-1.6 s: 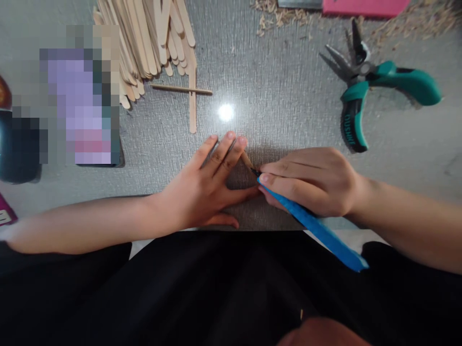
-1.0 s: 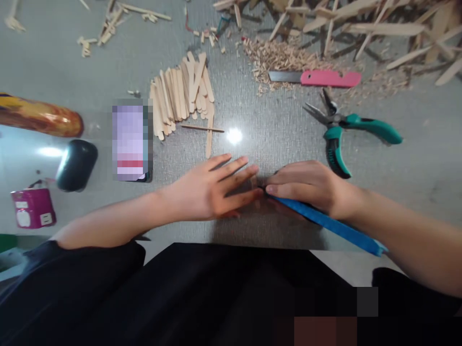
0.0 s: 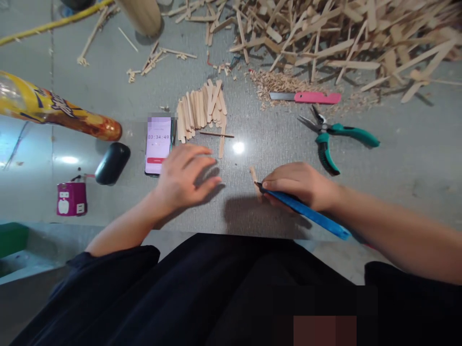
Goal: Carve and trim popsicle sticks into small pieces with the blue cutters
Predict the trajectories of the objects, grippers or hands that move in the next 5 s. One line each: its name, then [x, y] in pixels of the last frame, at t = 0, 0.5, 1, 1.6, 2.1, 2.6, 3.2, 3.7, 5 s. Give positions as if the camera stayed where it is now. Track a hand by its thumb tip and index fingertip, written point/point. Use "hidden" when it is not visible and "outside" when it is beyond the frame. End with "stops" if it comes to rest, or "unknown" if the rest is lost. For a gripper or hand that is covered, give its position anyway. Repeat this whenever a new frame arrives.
blue utility knife: [303, 210] [271, 217] [265, 206] [263, 204] [265, 206] [267, 207] [268, 205] [267, 204] [269, 209]
wooden popsicle stick: [256, 183] [233, 183] [231, 184] [229, 185] [231, 185] [233, 185] [224, 187] [224, 187] [233, 182]
left hand: [219, 179]/[213, 164] [239, 210]/[233, 169] [234, 194]/[231, 172] [236, 198]/[235, 172] [237, 199]/[239, 173] [237, 197]/[240, 174] [147, 168]/[132, 119] unknown
right hand: [267, 195]/[266, 199] [239, 199]/[241, 196] [238, 193]/[232, 189] [236, 194]/[228, 191] [239, 196]/[230, 194] [239, 196]/[232, 194] [236, 197]/[232, 194] [237, 197]/[232, 194] [240, 195]/[236, 195]

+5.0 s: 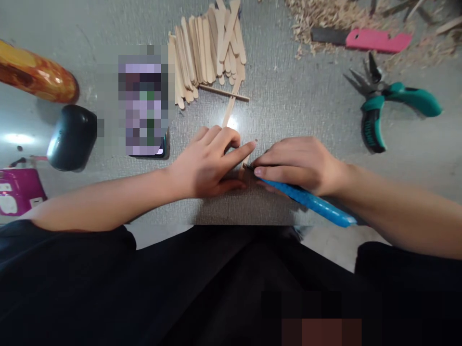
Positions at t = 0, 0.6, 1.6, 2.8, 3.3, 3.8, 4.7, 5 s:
blue utility knife: [305, 197] [313, 191] [316, 191] hidden [315, 189] [319, 195] [311, 202] [314, 200]
left hand: [243, 184]/[254, 146] [239, 181]/[255, 144] [247, 186]/[253, 144] [230, 161]/[239, 165] [237, 168]/[232, 171] [238, 168]/[228, 173] [239, 175]/[254, 155] [234, 175]/[259, 153]
right hand: [261, 180]/[256, 180] [263, 178]/[258, 182] [264, 179]/[274, 185] unknown

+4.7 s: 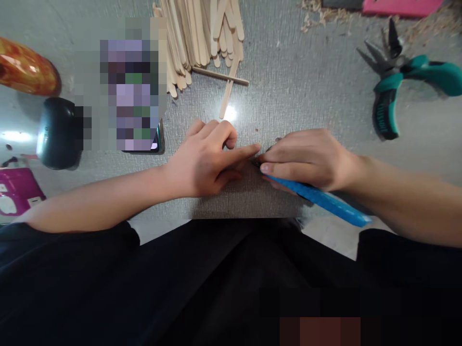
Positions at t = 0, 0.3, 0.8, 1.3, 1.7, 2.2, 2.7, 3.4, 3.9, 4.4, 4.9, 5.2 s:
blue utility knife: [314, 195] [317, 192] [335, 185] [350, 156] [348, 157] [342, 151] [338, 151] stops
smartphone: [134, 96] [134, 96] [134, 96] [134, 96] [134, 96] [145, 100] [143, 103] stops
left hand: [238, 168]/[254, 146] [233, 168]/[259, 144] [238, 172]/[254, 144] [202, 171]/[193, 150] [173, 165]/[137, 141] [177, 161]/[141, 136] [184, 162]/[155, 133] [179, 151]/[136, 119] [183, 150]/[155, 130] [179, 152]/[150, 136] [187, 153]/[158, 125] [187, 153]/[152, 123]
right hand: [267, 174]/[263, 176] [266, 179]/[275, 182] [275, 168]/[275, 173] [289, 143]/[301, 128] [286, 142]/[296, 132] [285, 141]/[292, 128] [282, 144]/[289, 129] stops

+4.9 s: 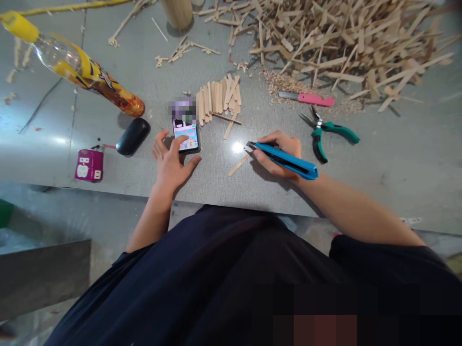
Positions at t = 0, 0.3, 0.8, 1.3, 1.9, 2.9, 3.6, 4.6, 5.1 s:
left hand: [200, 159]/[187, 139] [200, 159]/[185, 137] [198, 158]/[176, 134] [201, 157]/[195, 143] [195, 157]/[178, 143] [199, 157]/[185, 140] [193, 150]/[177, 134] [201, 154]/[189, 133] [198, 152]/[182, 134]

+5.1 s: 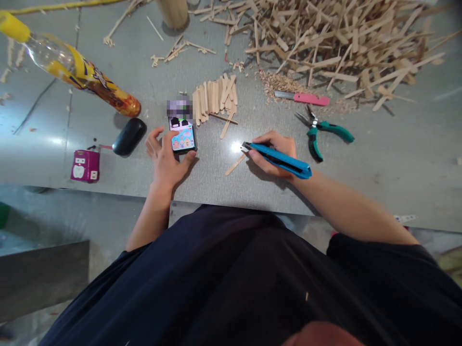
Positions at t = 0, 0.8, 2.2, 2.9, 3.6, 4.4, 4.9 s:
left hand: [195, 152]/[179, 135] [195, 151]/[182, 137] [196, 153]/[183, 135] [191, 148]/[172, 135] [196, 151]/[180, 131] [201, 150]/[185, 126] [190, 139]/[178, 125]

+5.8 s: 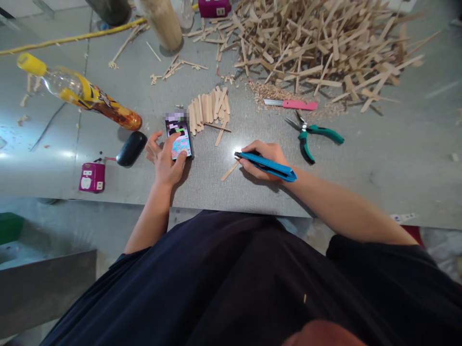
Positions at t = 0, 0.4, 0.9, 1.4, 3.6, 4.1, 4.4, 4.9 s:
blue utility knife: [266, 165] [265, 166] [267, 164] [285, 143] hidden [347, 164] [291, 109] [275, 127]
wooden popsicle stick: [230, 171] [230, 171] [230, 171] [233, 167] [239, 123] [235, 124] stops
left hand: [188, 149]/[180, 136] [193, 154]/[172, 133] [191, 159]/[164, 136] [232, 173]/[223, 173] [240, 126]/[241, 137] [237, 126]/[236, 138] stops
right hand: [241, 163]/[241, 158] [241, 163]/[241, 158] [241, 162]/[243, 155] [254, 133]/[261, 128] unknown

